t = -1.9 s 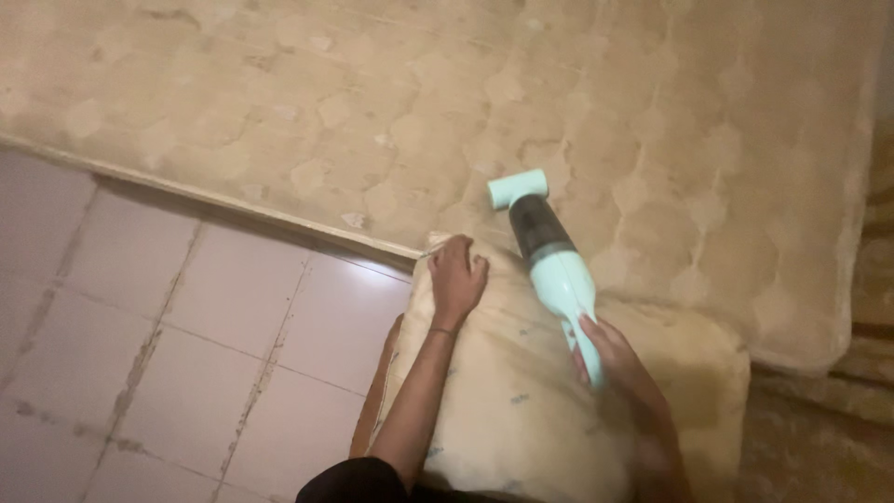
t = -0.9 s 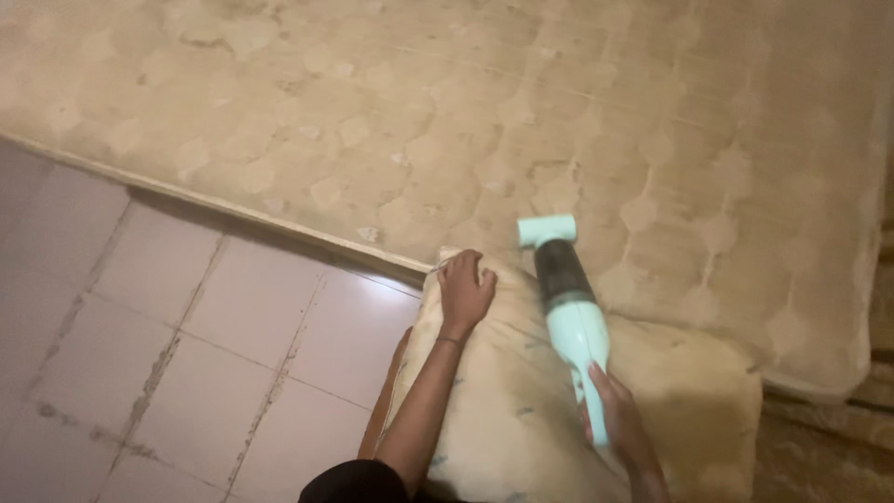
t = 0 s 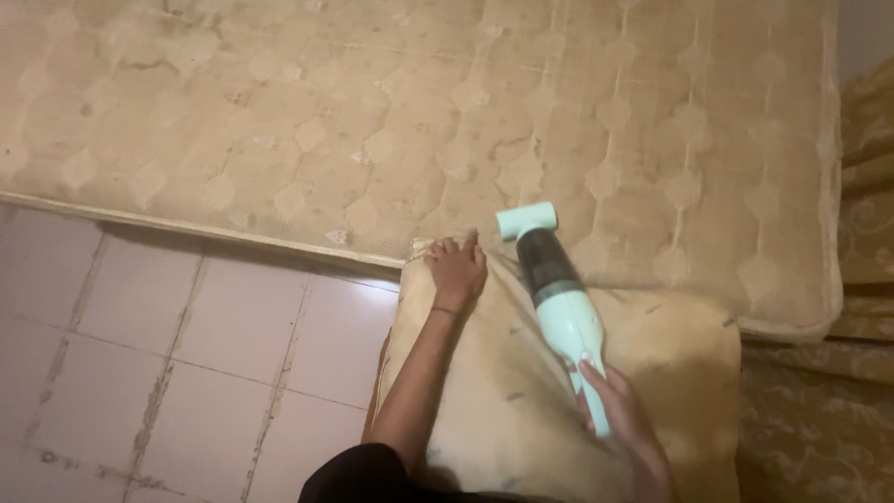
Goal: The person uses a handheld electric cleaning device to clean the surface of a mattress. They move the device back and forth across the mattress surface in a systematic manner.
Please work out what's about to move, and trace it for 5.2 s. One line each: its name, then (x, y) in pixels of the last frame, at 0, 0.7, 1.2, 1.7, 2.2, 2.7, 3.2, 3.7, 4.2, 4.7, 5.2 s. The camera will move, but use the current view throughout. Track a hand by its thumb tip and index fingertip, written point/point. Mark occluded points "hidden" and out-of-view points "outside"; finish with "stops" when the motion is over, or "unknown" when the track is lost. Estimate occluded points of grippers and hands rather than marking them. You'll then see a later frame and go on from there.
mint green handheld vacuum: (562, 305) (530, 192) (573, 317) (524, 205) (587, 312) (502, 217) (574, 289) (533, 216) (513, 173) (587, 275) (515, 156)
right hand: (585, 361)/(571, 372) (542, 227)/(533, 247) (593, 374)/(583, 387) (540, 244)/(536, 267) (624, 362)/(625, 388) (525, 252)/(526, 275) (603, 338)/(592, 359) (555, 254)/(551, 282) (529, 204)/(526, 232) (618, 322)/(607, 345) (533, 186)/(532, 216)

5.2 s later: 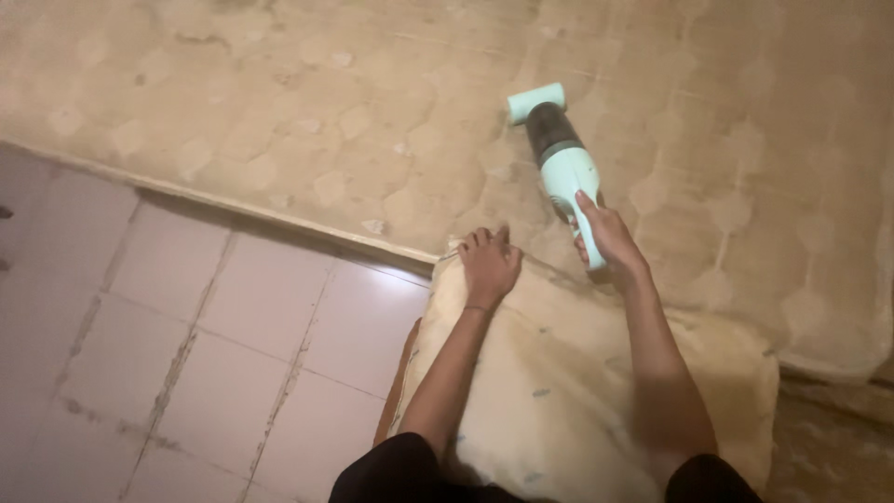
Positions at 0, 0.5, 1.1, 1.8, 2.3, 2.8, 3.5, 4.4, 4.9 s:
mint green handheld vacuum: (564, 163) (588, 269) (556, 240) (461, 272) (501, 202) (427, 285) (502, 201) (530, 203) (472, 265)
left hand: (514, 248)/(505, 226) (515, 249)/(505, 229) (534, 264)/(530, 256) (444, 366)/(433, 270) (486, 263)/(483, 209) (397, 336)/(405, 300) (487, 237)/(495, 208) (516, 237)/(524, 208) (438, 298)/(450, 265)
right hand: (580, 195)/(575, 225) (616, 320)/(606, 341) (580, 276)/(572, 299) (444, 348)/(431, 314) (565, 289)/(538, 283) (567, 290)/(547, 289) (554, 317)/(560, 305) (553, 325)/(561, 310) (552, 326)/(558, 310)

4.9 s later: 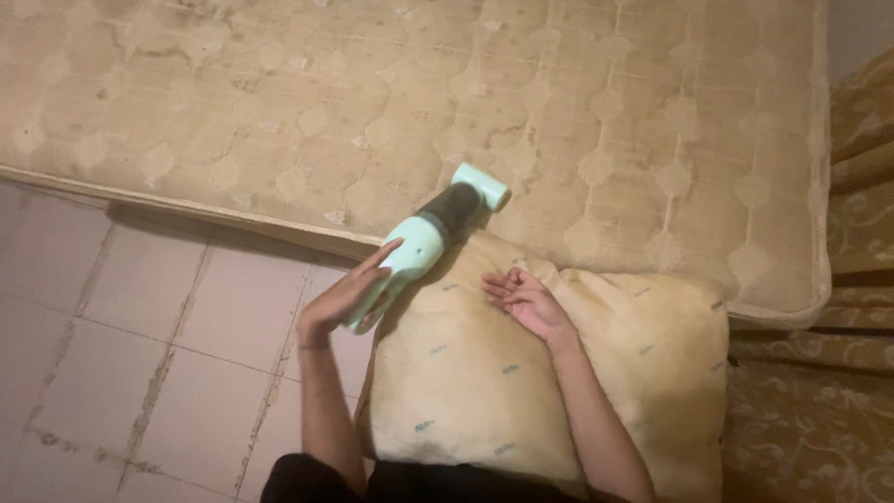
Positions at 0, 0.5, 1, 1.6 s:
mint green handheld vacuum: (420, 239) (483, 202) (493, 205) (484, 220)
left hand: (388, 272)/(400, 242) (465, 237)/(474, 207) (479, 240)/(482, 208) (466, 258)/(470, 227)
right hand: (510, 300)/(514, 283) (507, 290)/(511, 278) (516, 286)/(517, 281) (544, 275)/(533, 275)

